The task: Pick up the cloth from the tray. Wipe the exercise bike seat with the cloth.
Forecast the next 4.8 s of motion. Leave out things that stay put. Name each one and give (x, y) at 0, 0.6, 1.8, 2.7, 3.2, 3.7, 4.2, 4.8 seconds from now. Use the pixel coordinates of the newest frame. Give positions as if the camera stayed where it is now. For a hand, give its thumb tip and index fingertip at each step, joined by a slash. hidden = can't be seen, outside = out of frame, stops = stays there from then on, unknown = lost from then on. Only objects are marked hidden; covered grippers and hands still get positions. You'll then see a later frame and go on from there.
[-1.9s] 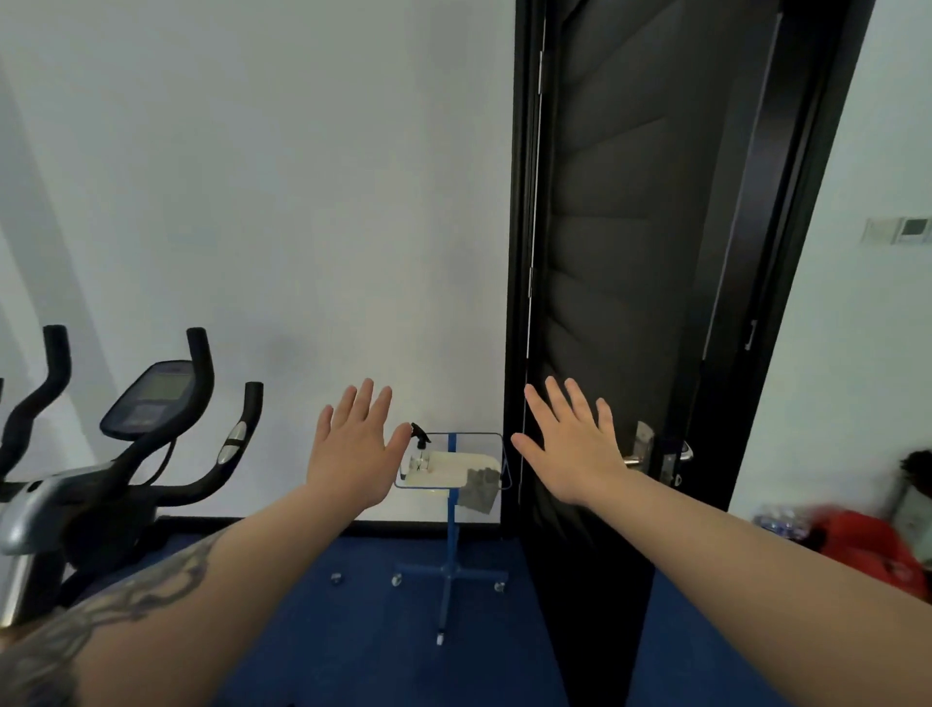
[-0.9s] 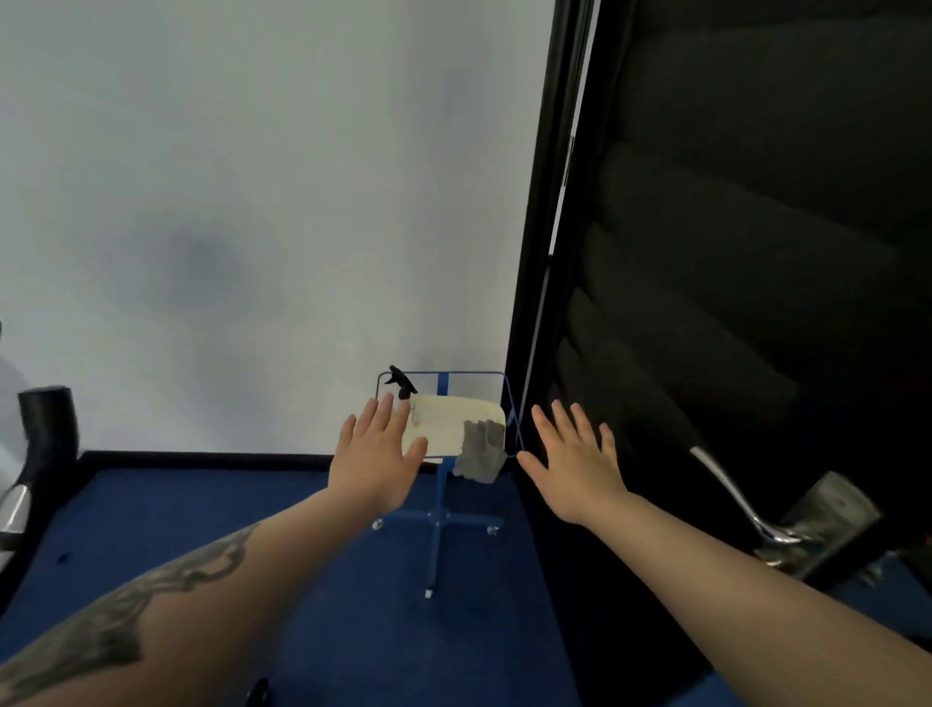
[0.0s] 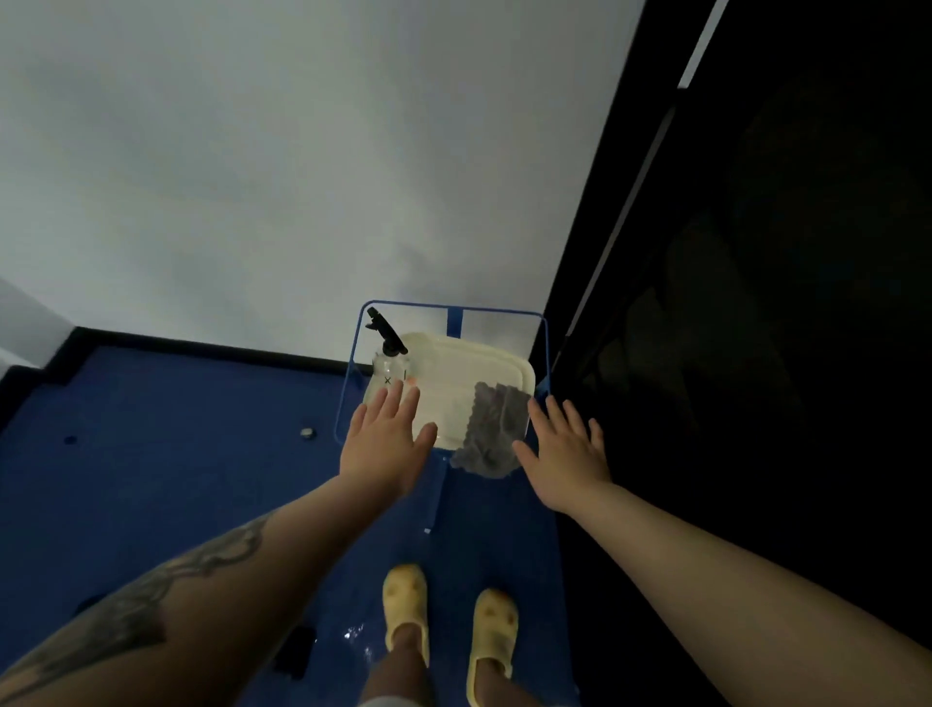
gray cloth: (492, 429) (492, 429) (462, 394) (147, 365) outside hidden hidden hidden
left hand: (431, 417)/(414, 377) (438, 429)/(428, 405) (391, 371)/(382, 344) outside unknown
right hand: (516, 433)/(534, 390) (496, 440)/(505, 416) (467, 373)/(474, 378) (92, 328)/(113, 323) unknown

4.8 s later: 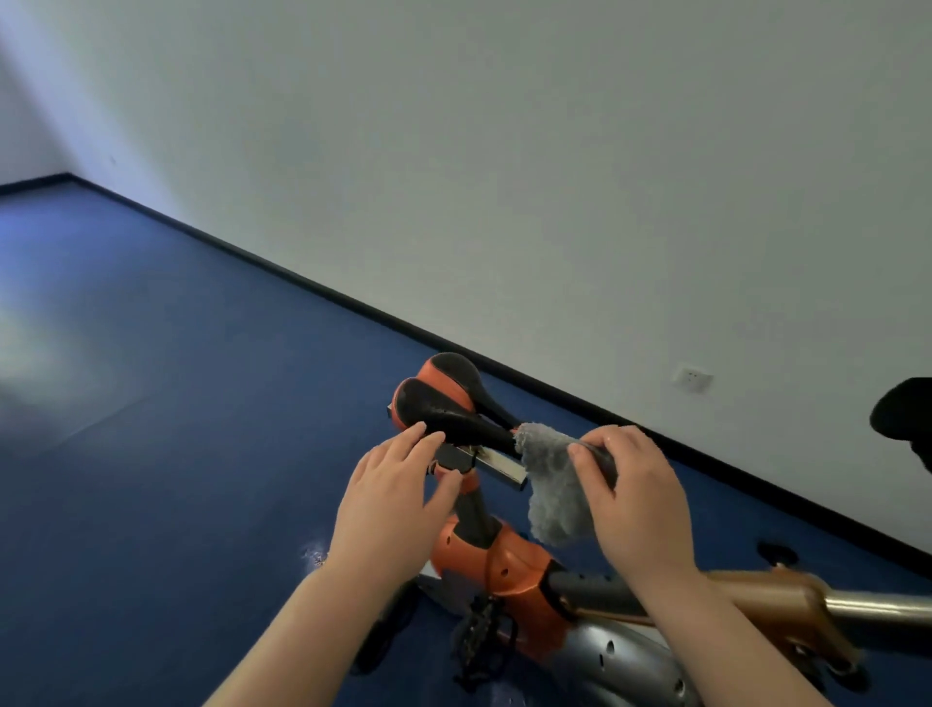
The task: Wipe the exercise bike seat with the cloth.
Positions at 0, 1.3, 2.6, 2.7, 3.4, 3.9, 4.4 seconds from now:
gray cloth: (555, 481) (498, 418) (489, 404) (488, 402) (466, 388) (485, 399) (508, 415)
left hand: (457, 465)/(444, 421) (443, 441)/(431, 395) (408, 433)/(395, 388) (407, 432)/(394, 387) (401, 427)/(394, 384) (418, 408)/(406, 380) (450, 382)/(441, 359)
right hand: (576, 447)/(578, 457) (499, 452)/(492, 418) (449, 443)/(444, 406) (442, 434)/(440, 399) (422, 433)/(411, 397) (444, 442)/(433, 402) (477, 432)/(475, 400)

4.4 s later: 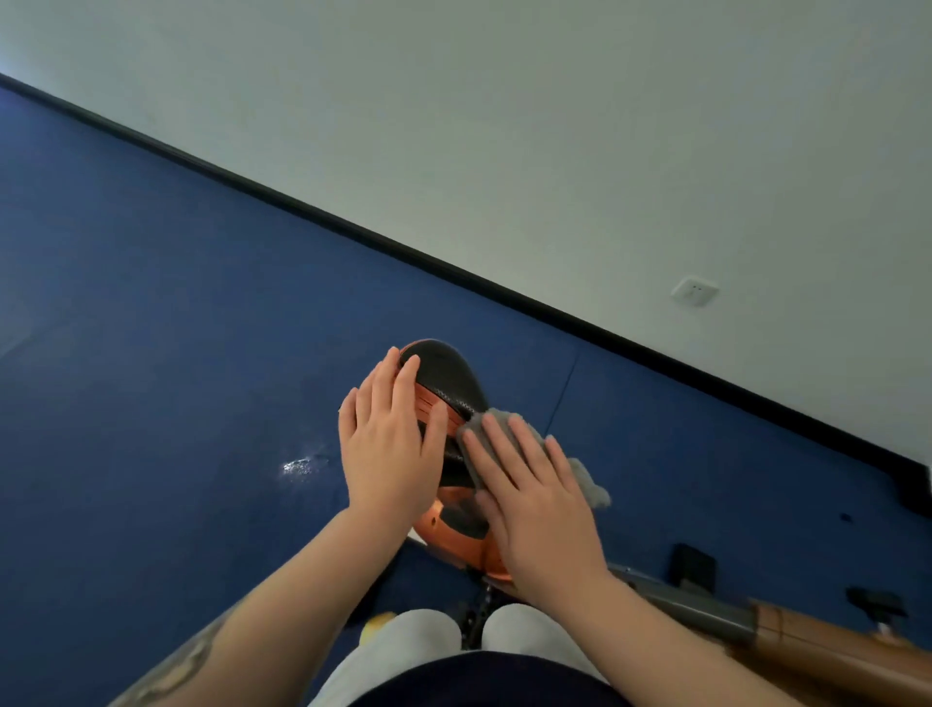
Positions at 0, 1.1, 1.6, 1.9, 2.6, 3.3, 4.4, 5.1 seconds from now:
gray cloth: (527, 452) (449, 403) (429, 372) (408, 372) (458, 392) (478, 441) (430, 372) (454, 388)
left hand: (433, 404)/(414, 360) (397, 397)/(400, 359) (392, 395)/(387, 360) (390, 392)/(390, 358) (390, 397)/(404, 362) (391, 398)/(405, 362) (379, 400)/(383, 371) (391, 400)/(408, 367)
right hand: (482, 484)/(474, 427) (452, 416)/(443, 362) (429, 403)/(414, 353) (407, 348)/(392, 328) (453, 398)/(458, 347) (482, 404)/(484, 402) (430, 409)/(411, 361) (444, 396)/(458, 344)

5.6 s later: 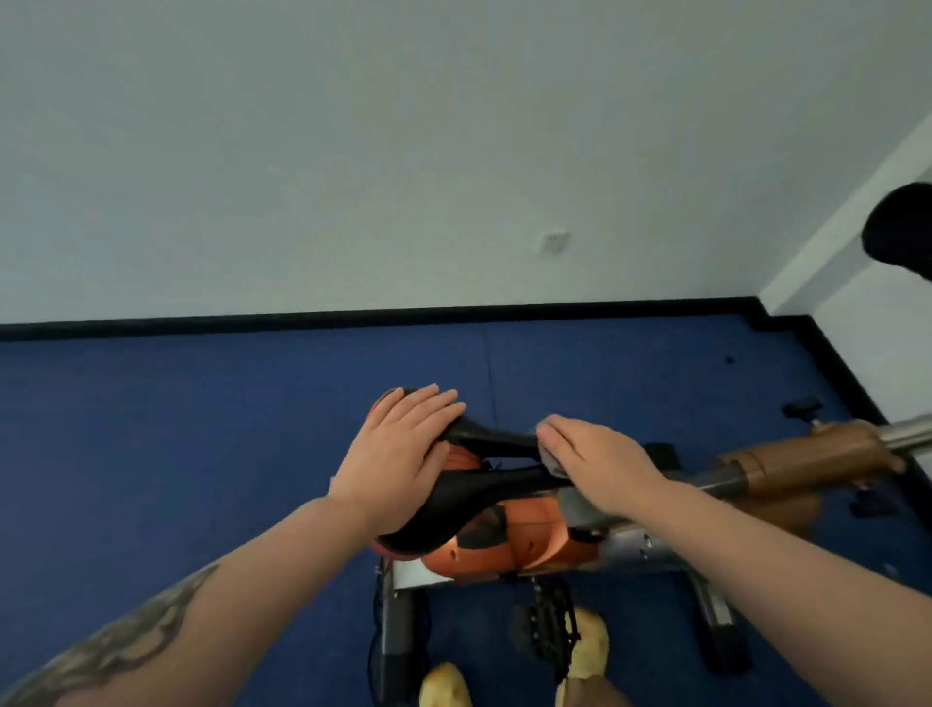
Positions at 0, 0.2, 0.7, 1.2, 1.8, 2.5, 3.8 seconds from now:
gray cloth: (565, 481) (576, 431) (588, 446) (529, 456) (552, 436) (564, 440) (534, 487)
left hand: (448, 438)/(463, 400) (441, 432)/(461, 400) (439, 430)/(458, 399) (440, 429)/(456, 401) (436, 432)/(456, 405) (437, 439)/(466, 412) (454, 429)/(482, 427)
right hand: (546, 422)/(550, 451) (489, 448)/(489, 421) (500, 457)/(501, 416) (535, 434)/(526, 419) (538, 419)/(536, 420) (562, 427)/(602, 431) (528, 457)/(545, 507)

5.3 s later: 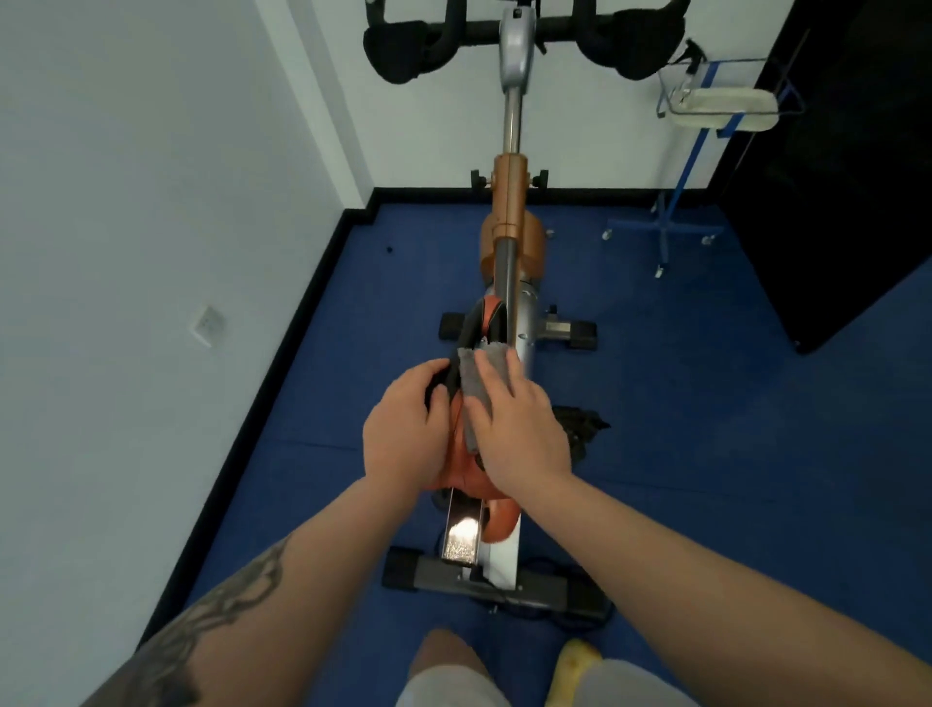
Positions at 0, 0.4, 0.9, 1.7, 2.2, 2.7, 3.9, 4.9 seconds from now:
gray cloth: (479, 378) (506, 399) (517, 404) (471, 427) (490, 414) (520, 426) (516, 444) (504, 395)
left hand: (439, 386)/(450, 361) (439, 387)/(451, 362) (476, 387)/(508, 363) (465, 372)/(500, 357) (469, 373)/(500, 357) (474, 378)/(509, 362) (467, 381)/(504, 364) (438, 397)/(453, 363)
right hand: (470, 395)/(481, 347) (487, 385)/(503, 353) (513, 381)/(507, 396) (469, 429)/(499, 382) (492, 419)/(533, 393) (514, 424)/(565, 418) (506, 451)/(554, 473) (521, 388)/(517, 402)

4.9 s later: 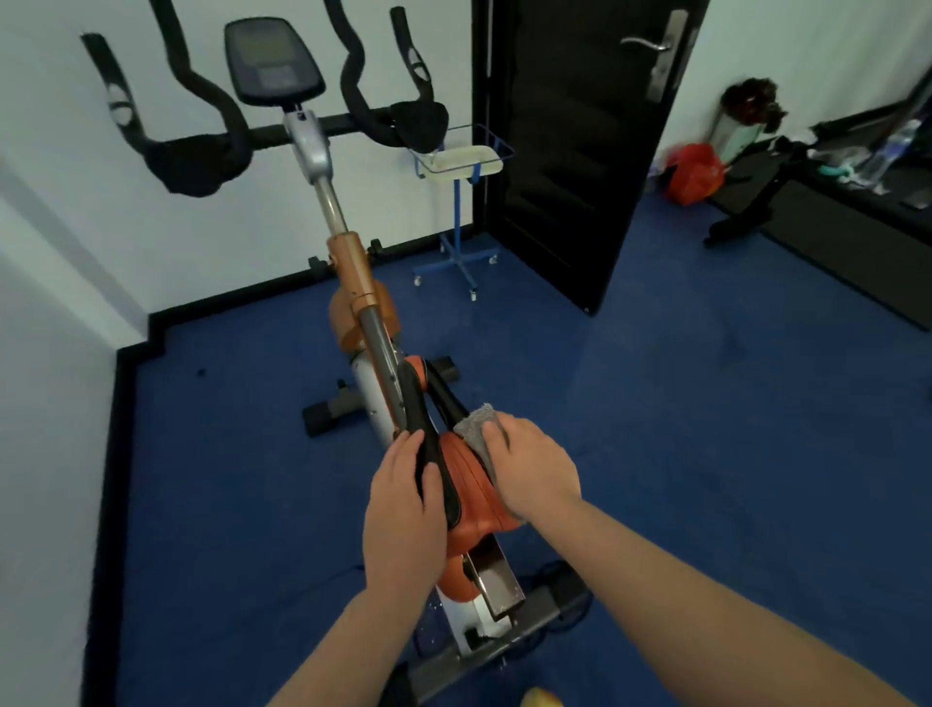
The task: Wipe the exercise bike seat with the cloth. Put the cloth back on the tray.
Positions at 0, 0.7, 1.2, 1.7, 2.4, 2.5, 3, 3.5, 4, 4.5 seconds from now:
gray cloth: (476, 433) (502, 435) (607, 428) (794, 292) (731, 114) (716, 102) (663, 96) (621, 53) (551, 40) (510, 65)
left hand: (430, 463)/(421, 427) (433, 477)/(418, 434) (523, 430)/(523, 399) (715, 295)/(691, 275) (677, 105)/(659, 95) (660, 93)/(643, 84) (612, 97)/(601, 93) (583, 55)/(572, 53) (508, 36)/(499, 36) (469, 54)/(463, 56)
right hand: (492, 418)/(486, 434) (517, 440)/(508, 427) (616, 421)/(599, 399) (817, 282)/(789, 276) (747, 103)/(723, 99) (730, 90)/(710, 84) (672, 88)/(656, 82) (627, 45)/(614, 44) (554, 34)/(544, 33) (513, 59)/(505, 57)

